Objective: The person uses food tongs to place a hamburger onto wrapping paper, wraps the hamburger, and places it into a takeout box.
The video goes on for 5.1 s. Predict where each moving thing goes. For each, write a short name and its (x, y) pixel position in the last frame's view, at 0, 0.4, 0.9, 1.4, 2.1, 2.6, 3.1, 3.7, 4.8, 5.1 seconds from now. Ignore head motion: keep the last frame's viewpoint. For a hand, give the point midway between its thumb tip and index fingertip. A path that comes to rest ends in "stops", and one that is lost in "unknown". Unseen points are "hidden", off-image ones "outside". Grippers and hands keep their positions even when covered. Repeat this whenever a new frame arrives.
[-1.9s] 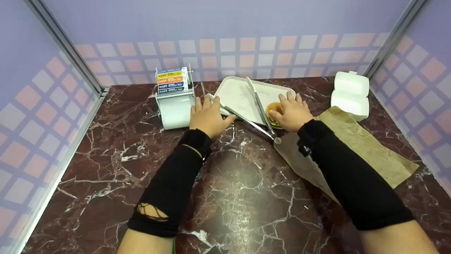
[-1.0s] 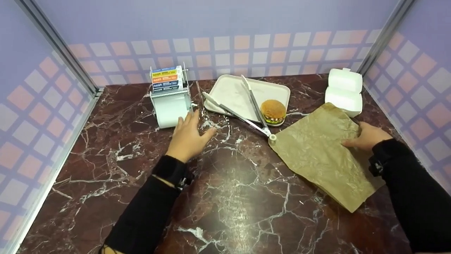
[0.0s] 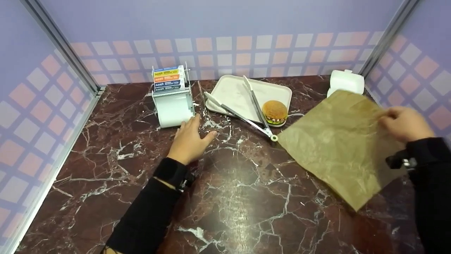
brown wrapping paper: (342, 147) (338, 123) (289, 135) (244, 176) (242, 180) (243, 180) (249, 161) stops
metal tongs with white tips: (247, 112) (247, 112) (247, 112) (247, 112) (247, 112) (247, 112) (247, 110) (248, 109) (263, 71) (298, 64)
left hand: (204, 120) (215, 116) (226, 107) (210, 139) (215, 157) (221, 171) (221, 170) (222, 170) (223, 164) (222, 160)
right hand: (375, 115) (384, 97) (321, 95) (272, 132) (260, 164) (261, 150) (262, 127) (259, 126) (269, 105) (292, 96)

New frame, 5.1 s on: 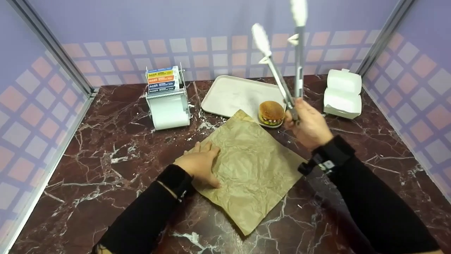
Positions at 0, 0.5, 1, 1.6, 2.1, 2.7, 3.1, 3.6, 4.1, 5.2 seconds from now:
metal tongs with white tips: (289, 67) (295, 104) (293, 131) (284, 131) (287, 130) (292, 126) (284, 140) (273, 152) (277, 133) (264, 102)
hamburger: (271, 113) (271, 113) (271, 113) (271, 113) (271, 113) (270, 112) (253, 127) (246, 146) stops
right hand: (288, 97) (314, 125) (316, 144) (304, 140) (301, 134) (309, 131) (304, 143) (299, 153) (296, 139) (276, 107)

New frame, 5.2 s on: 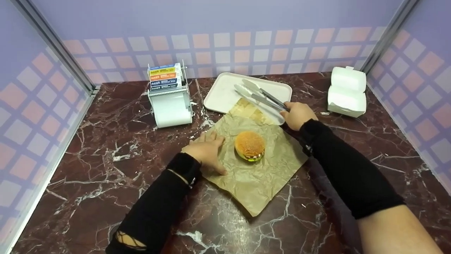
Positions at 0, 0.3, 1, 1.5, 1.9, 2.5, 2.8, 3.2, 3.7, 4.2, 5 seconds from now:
right hand: (280, 105) (277, 106) (278, 109) (275, 105) (256, 104) (247, 107) (247, 107) (246, 107) (249, 109) (253, 122) (256, 150)

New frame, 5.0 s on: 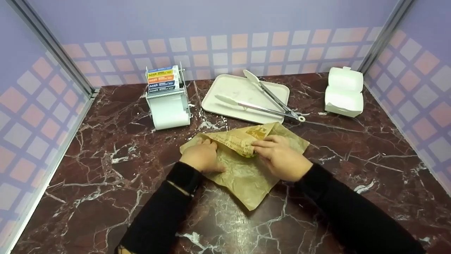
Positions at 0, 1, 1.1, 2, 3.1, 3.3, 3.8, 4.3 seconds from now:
brown wrapping paper: (244, 158) (248, 160) (248, 160) (246, 159) (251, 153) (250, 151) (247, 148) (246, 144)
left hand: (217, 156) (249, 147) (249, 148) (244, 148) (248, 150) (246, 146) (238, 134) (242, 141)
right hand: (253, 150) (258, 142) (258, 144) (254, 165) (254, 176) (256, 166) (256, 147) (255, 138)

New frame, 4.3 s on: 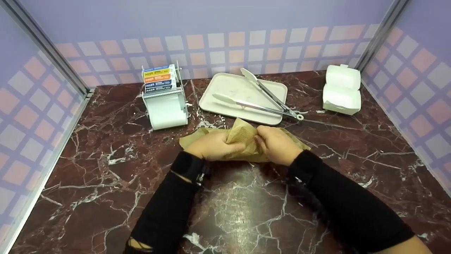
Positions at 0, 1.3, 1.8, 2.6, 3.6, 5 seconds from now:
brown wrapping paper: (245, 143) (246, 142) (242, 143) (239, 142) (234, 142) (232, 143)
left hand: (240, 141) (241, 129) (244, 138) unknown
right hand: (254, 137) (251, 127) (241, 135) (235, 137) stops

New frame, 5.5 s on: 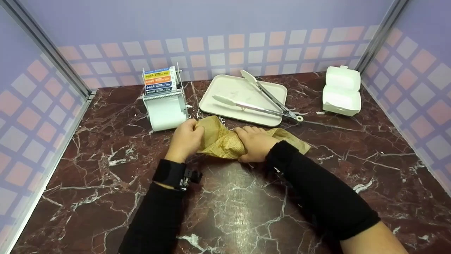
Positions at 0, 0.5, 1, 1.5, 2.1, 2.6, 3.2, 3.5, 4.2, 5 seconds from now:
brown wrapping paper: (232, 144) (232, 144) (231, 144) (235, 144) (240, 145) (246, 143) (254, 143) (255, 145) (253, 149) (255, 149)
left hand: (197, 128) (208, 122) (211, 113) (221, 117) (232, 122) (237, 125) (243, 131) (244, 132) (250, 140) (249, 147)
right hand: (234, 141) (234, 142) (234, 142) (234, 143) (241, 143) (241, 146) (246, 148) (247, 143) (250, 145) (256, 141)

